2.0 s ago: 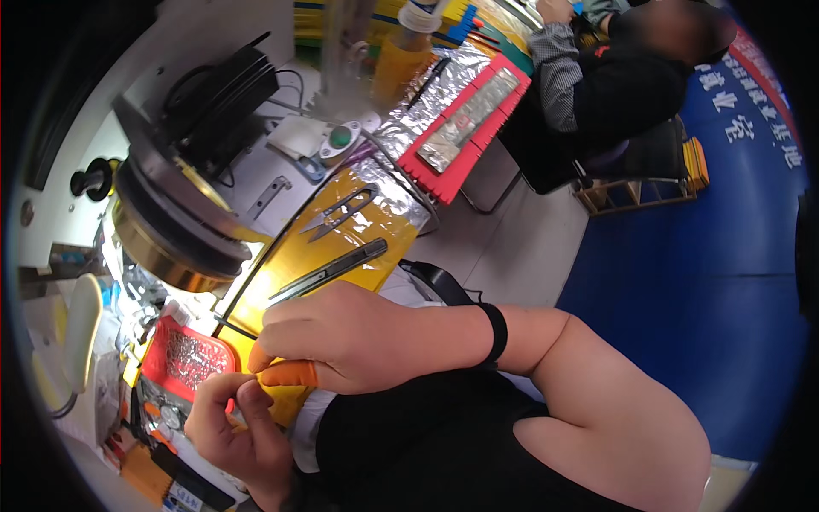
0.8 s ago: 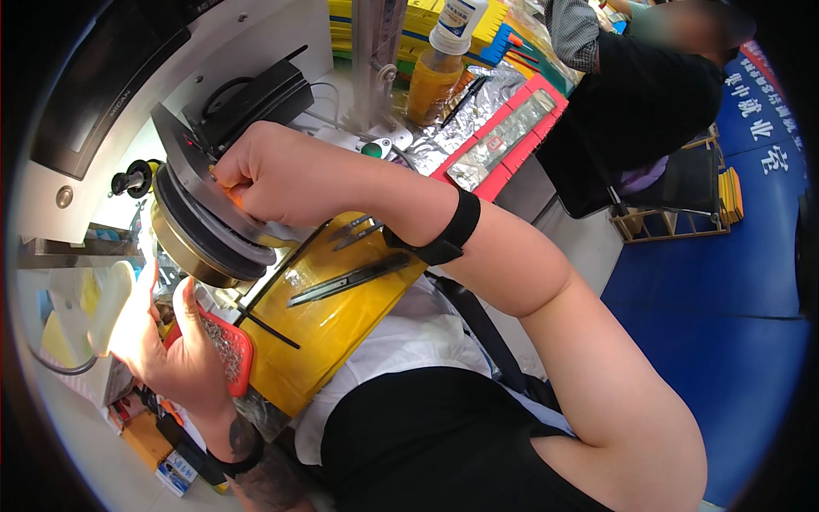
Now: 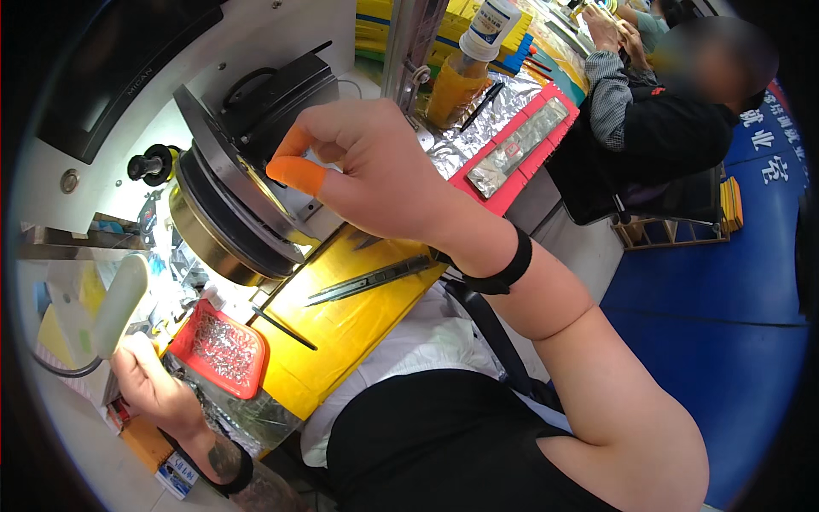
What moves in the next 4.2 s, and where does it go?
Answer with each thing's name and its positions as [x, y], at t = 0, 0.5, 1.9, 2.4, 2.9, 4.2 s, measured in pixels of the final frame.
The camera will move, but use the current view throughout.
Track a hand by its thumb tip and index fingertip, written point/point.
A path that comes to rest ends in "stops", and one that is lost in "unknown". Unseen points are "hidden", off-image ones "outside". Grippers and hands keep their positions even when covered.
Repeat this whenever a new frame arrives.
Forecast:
left hand: [133, 340]/[147, 353] [159, 282]/[169, 300] [143, 397]/[154, 389] [207, 375]/[206, 388] [221, 364]/[216, 363] [161, 365]/[160, 355]
right hand: [288, 177]/[295, 169] [405, 93]/[419, 89] [440, 102]/[442, 110] [341, 341]/[332, 336] [335, 346]/[327, 341] [193, 357]/[198, 347]

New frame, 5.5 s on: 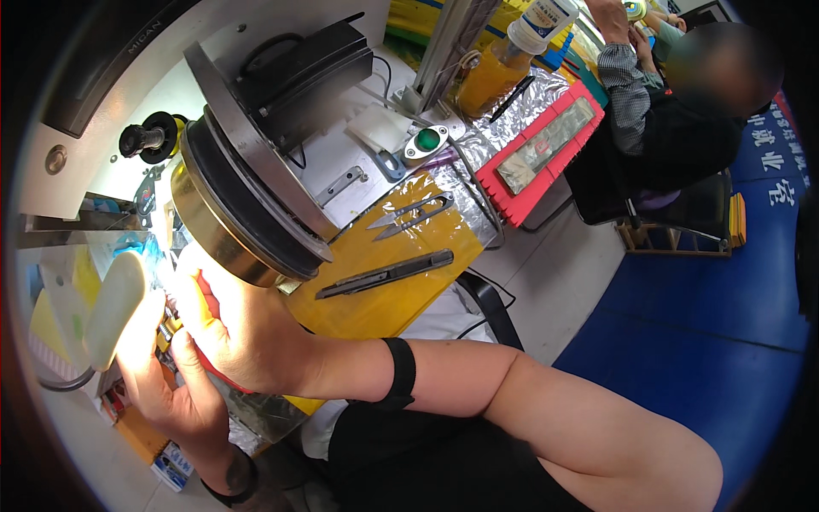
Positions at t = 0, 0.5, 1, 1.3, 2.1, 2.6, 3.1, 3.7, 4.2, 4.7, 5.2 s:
left hand: [171, 339]/[152, 302] [181, 345]/[147, 304] [201, 323]/[139, 290] [212, 335]/[148, 298] [224, 339]/[218, 330] [136, 351]/[140, 355] [138, 331]/[140, 330] [169, 323]/[169, 333] [118, 319]/[110, 308] [141, 301]/[142, 274] [211, 345]/[196, 337]
right hand: [183, 298]/[180, 278] [189, 294]/[178, 270] [181, 333]/[170, 288] [188, 305]/[182, 283] [473, 106]/[514, 56] [480, 76]/[474, 71] [497, 67]/[491, 72] [491, 72]/[491, 76] [420, 298]/[419, 273] [270, 405]/[250, 401] [214, 324]/[208, 321]

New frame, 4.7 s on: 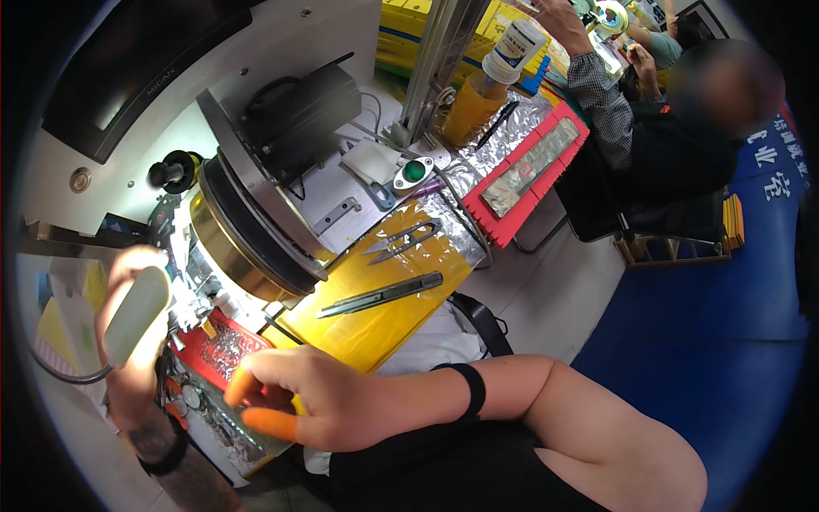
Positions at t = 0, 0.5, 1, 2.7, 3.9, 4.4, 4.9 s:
left hand: [155, 313]/[156, 289] [218, 356]/[205, 349] [172, 356]/[165, 318] [236, 357]/[236, 354] [235, 347]/[230, 348] stops
right hand: [273, 412]/[254, 407] [223, 336]/[217, 334] [216, 323]/[199, 270] [316, 357]/[315, 349] [302, 350]/[265, 322] [285, 395]/[248, 351] [291, 392]/[243, 356]

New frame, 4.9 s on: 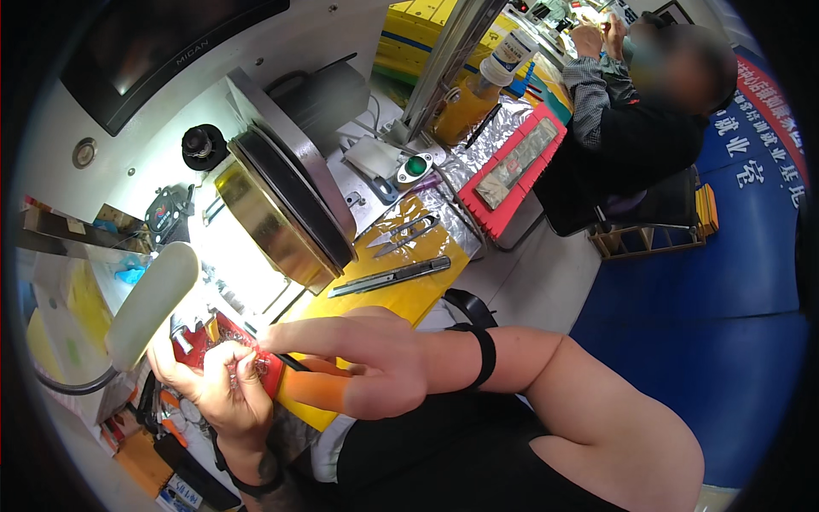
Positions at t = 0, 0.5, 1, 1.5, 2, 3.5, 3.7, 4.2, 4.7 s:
metal thread snips: [403, 234] [403, 234] [403, 234] [424, 222] [420, 212] stops
left hand: [241, 350]/[237, 351] [229, 351]/[231, 348] [233, 367]/[234, 364] [132, 358]/[123, 331] [166, 344]/[164, 340] [188, 332]/[185, 316] [187, 330]/[186, 318] [181, 334]/[186, 330] [185, 336]/[184, 325]
right hand: [313, 387]/[267, 349] [351, 347]/[338, 341] [426, 230]/[414, 198] [416, 234]/[423, 222] [421, 225]/[428, 214] stops

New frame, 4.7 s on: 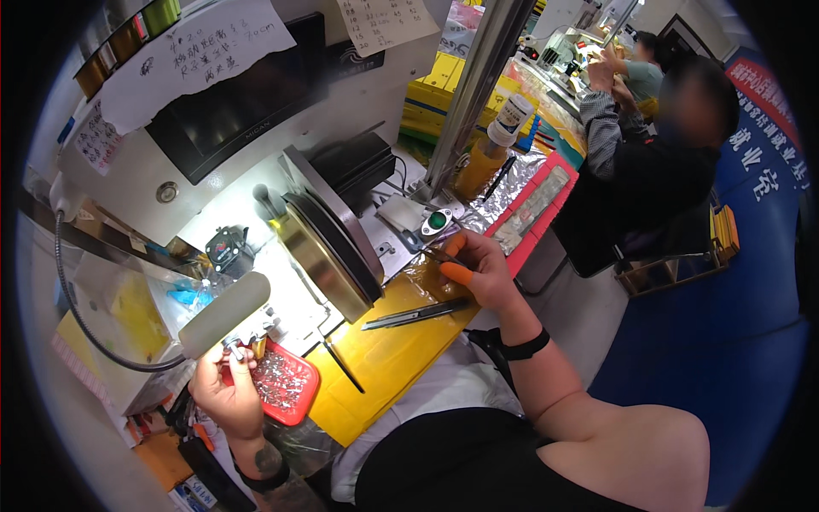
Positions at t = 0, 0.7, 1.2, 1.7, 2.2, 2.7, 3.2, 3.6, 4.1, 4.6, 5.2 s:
metal thread snips: [442, 257] [445, 263] [321, 355] [296, 360] [301, 363] [292, 386] [436, 289] stops
left hand: [231, 353]/[230, 343] [226, 355]/[225, 352] [177, 380]/[185, 372] [169, 383]/[185, 369] [174, 382]/[189, 372] [145, 397]/[164, 394] [93, 324]/[90, 312] [84, 323]/[76, 299] [108, 334]/[106, 331] [255, 348]/[218, 312] [224, 357]/[202, 286]
right hand: [443, 270]/[449, 260] [443, 275]/[450, 264] [339, 353]/[315, 386] [279, 331]/[280, 367] [276, 333]/[280, 361] [279, 386]/[285, 393] [449, 299]/[439, 274] [370, 395]/[356, 380] [289, 382]/[287, 371] [262, 327]/[250, 323] [257, 322]/[254, 326]

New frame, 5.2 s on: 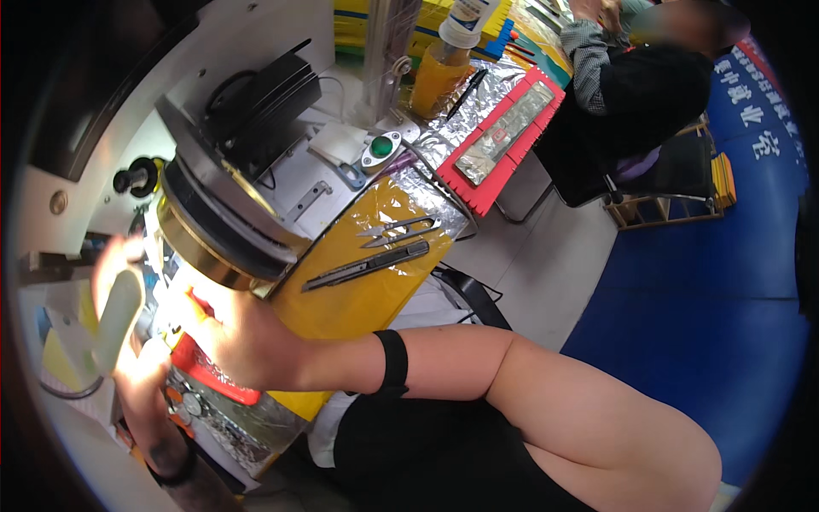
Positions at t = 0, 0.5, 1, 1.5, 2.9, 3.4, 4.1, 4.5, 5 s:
black utility knife: [366, 265] [366, 265] [366, 265] [366, 265] [366, 265] [366, 265] [366, 265] [362, 261] [365, 295]
small white glue bottle: [470, 15] [470, 15] [470, 15] [470, 15] [196, 294] [573, 27] [487, 15] stops
thin needle-like rod: hidden hidden [195, 336] hidden [225, 339] [216, 328] [206, 322] [210, 322] [218, 321]
left hand: [160, 351]/[132, 274] [150, 322]/[128, 270] [191, 351]/[177, 350] [180, 364]/[184, 357] [214, 347]/[206, 348] [203, 342]/[198, 333] [197, 339]/[192, 330] [200, 340]/[194, 331] [207, 341]/[200, 333]
right hand: [183, 306]/[184, 308] [200, 319]/[200, 317] [208, 344]/[214, 348] [265, 359]/[272, 342] [183, 338]/[161, 290] [595, 19]/[587, 3] [420, 258]/[410, 231] [408, 250]/[398, 234] [393, 299]/[384, 275]

